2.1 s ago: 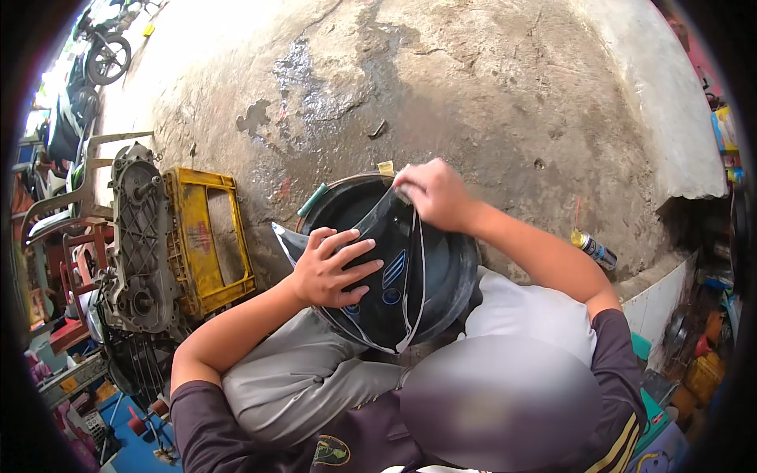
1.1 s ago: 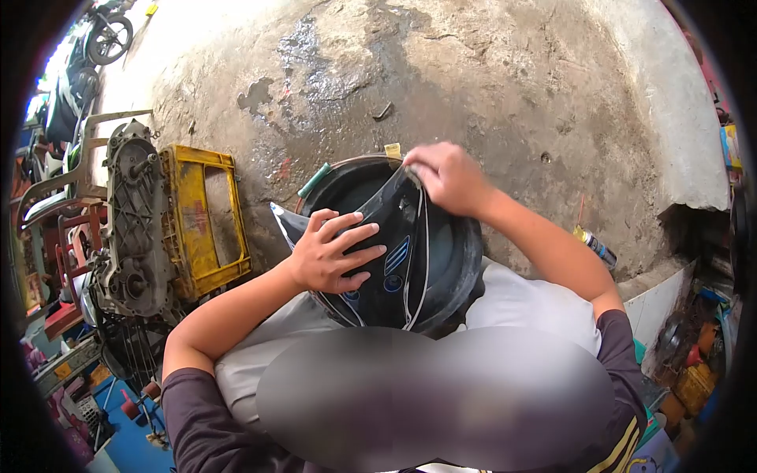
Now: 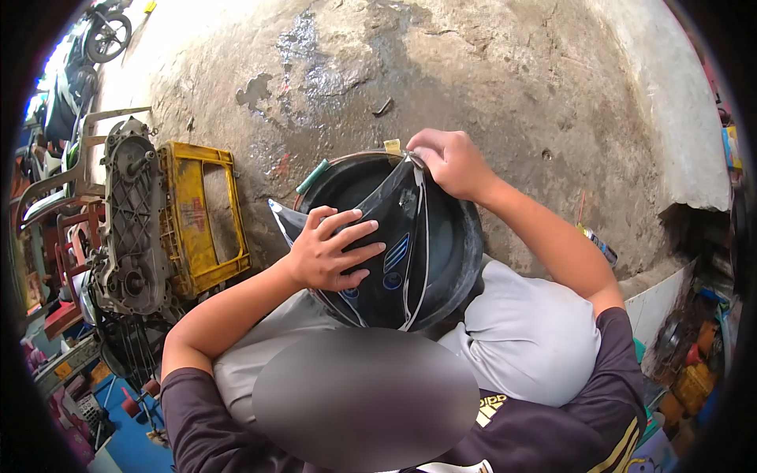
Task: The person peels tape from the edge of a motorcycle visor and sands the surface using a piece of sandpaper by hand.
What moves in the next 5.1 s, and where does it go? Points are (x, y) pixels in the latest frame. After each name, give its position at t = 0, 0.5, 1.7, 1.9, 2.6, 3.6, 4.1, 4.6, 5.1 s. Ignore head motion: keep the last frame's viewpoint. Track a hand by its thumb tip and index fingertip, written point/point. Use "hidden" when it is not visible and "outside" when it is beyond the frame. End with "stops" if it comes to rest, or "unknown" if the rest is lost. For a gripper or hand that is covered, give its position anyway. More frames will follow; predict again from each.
small folded piece of sandpaper: (415, 158) (404, 184) (397, 201) (398, 191) (409, 169) (409, 161) (409, 158) (390, 200) (409, 160)
right hand: (413, 163)/(407, 161) (412, 171)/(404, 169) (406, 194)/(394, 191) (408, 190)/(397, 184) (415, 164)/(412, 158) (415, 164)/(408, 153) (416, 158)/(417, 152) (395, 208)/(392, 200) (412, 165)/(409, 156)

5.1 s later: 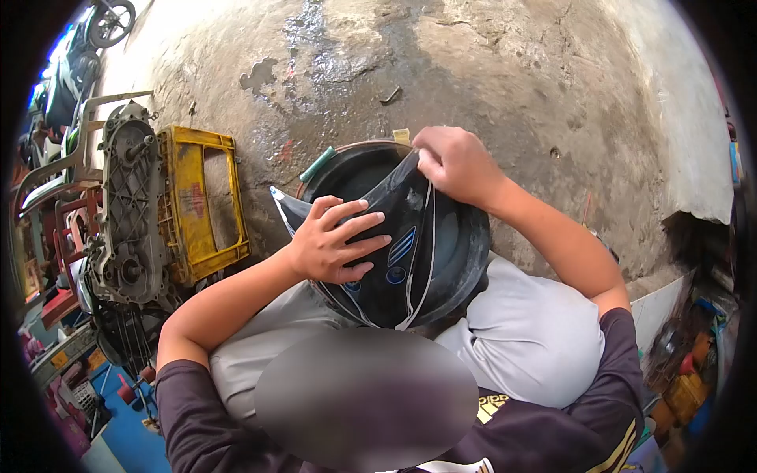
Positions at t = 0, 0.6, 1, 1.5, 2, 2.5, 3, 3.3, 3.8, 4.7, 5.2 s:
small folded piece of sandpaper: (419, 151) (408, 176) (419, 150) (426, 163) (426, 158) (419, 145) (426, 160) (422, 170) (422, 166) (435, 148) (428, 159)
right hand: (422, 156)/(419, 147) (413, 182)/(409, 172) (426, 158)/(421, 151) (432, 159)/(427, 149) (433, 154)/(426, 146) (425, 151)/(428, 139) (431, 158)/(428, 148) (427, 171)/(421, 161) (430, 166)/(425, 158) (439, 148)/(436, 137) (436, 156)/(428, 149)

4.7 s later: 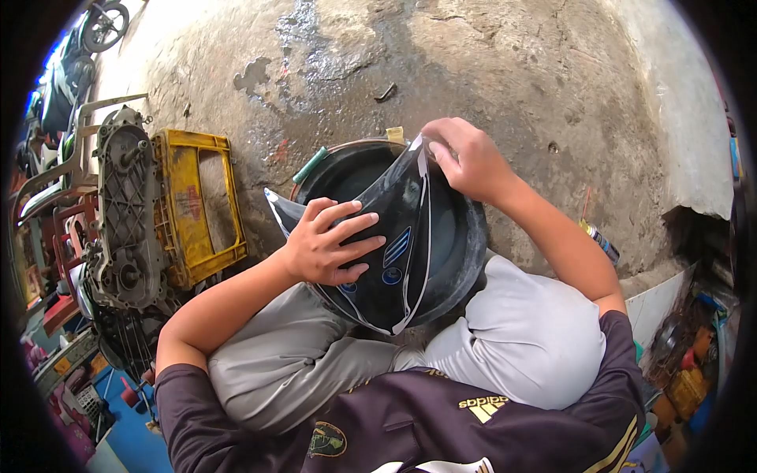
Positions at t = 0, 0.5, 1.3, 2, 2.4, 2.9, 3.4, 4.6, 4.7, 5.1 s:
small folded piece of sandpaper: (429, 147) (422, 158) (422, 150) (424, 153) (417, 165) (406, 188) (423, 152) (446, 133) (464, 131) (518, 205)
right hand: (434, 146)/(430, 135) (430, 155)/(422, 147) (430, 147)/(421, 142) (429, 154)/(423, 146) (428, 160)/(421, 153) (417, 188)/(408, 180) (429, 150)/(426, 145) (451, 129)/(448, 127) (471, 127)/(465, 122) (525, 217)/(513, 185)

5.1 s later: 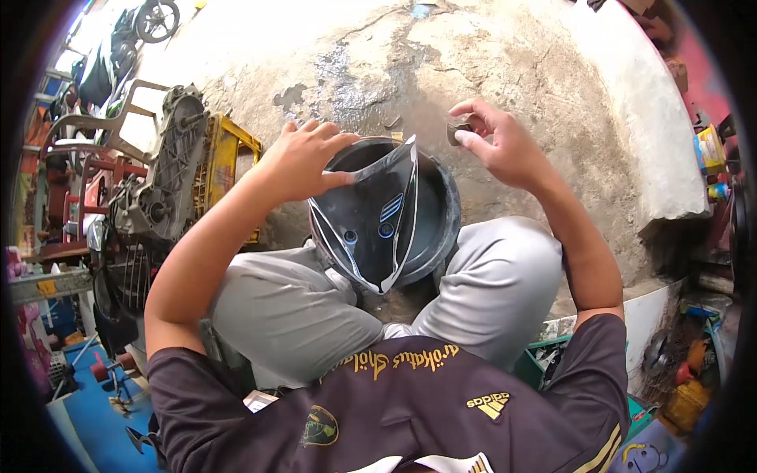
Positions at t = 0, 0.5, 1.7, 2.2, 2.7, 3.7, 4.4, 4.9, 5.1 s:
small folded piece of sandpaper: (458, 131) (413, 155) (379, 159) (364, 175) (380, 157) (377, 173) (391, 155) stops
left hand: (349, 180)/(358, 135) (327, 156)/(322, 112) (328, 187)/(337, 130) (339, 183)/(340, 132) (341, 183)/(338, 133) (337, 185)/(351, 152) (344, 197)/(344, 175) (343, 196)/(350, 180) (345, 195)/(350, 179)
right hand: (462, 135)/(455, 123) (421, 163)/(400, 148) (381, 165)/(378, 155) (366, 176)/(366, 167) (377, 160)/(381, 154) (377, 169)/(372, 162) (395, 155)/(392, 150) stops

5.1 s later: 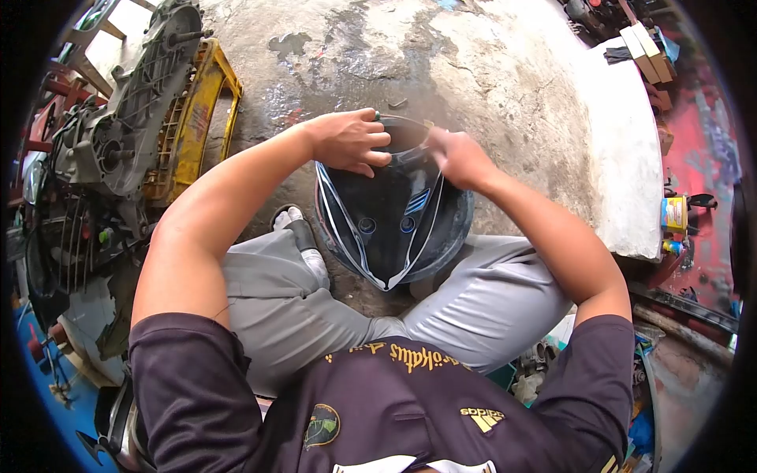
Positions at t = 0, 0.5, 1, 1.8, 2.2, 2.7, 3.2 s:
small folded piece of sandpaper: (429, 148) (423, 150) (407, 159) (437, 146) (460, 151) (442, 145) (449, 136)
right hand: (435, 149)/(430, 142) (428, 153)/(427, 149) (412, 159)/(408, 151) (440, 150)/(435, 141) (462, 155)/(454, 144) (448, 148)/(442, 138) (455, 140)/(454, 131)

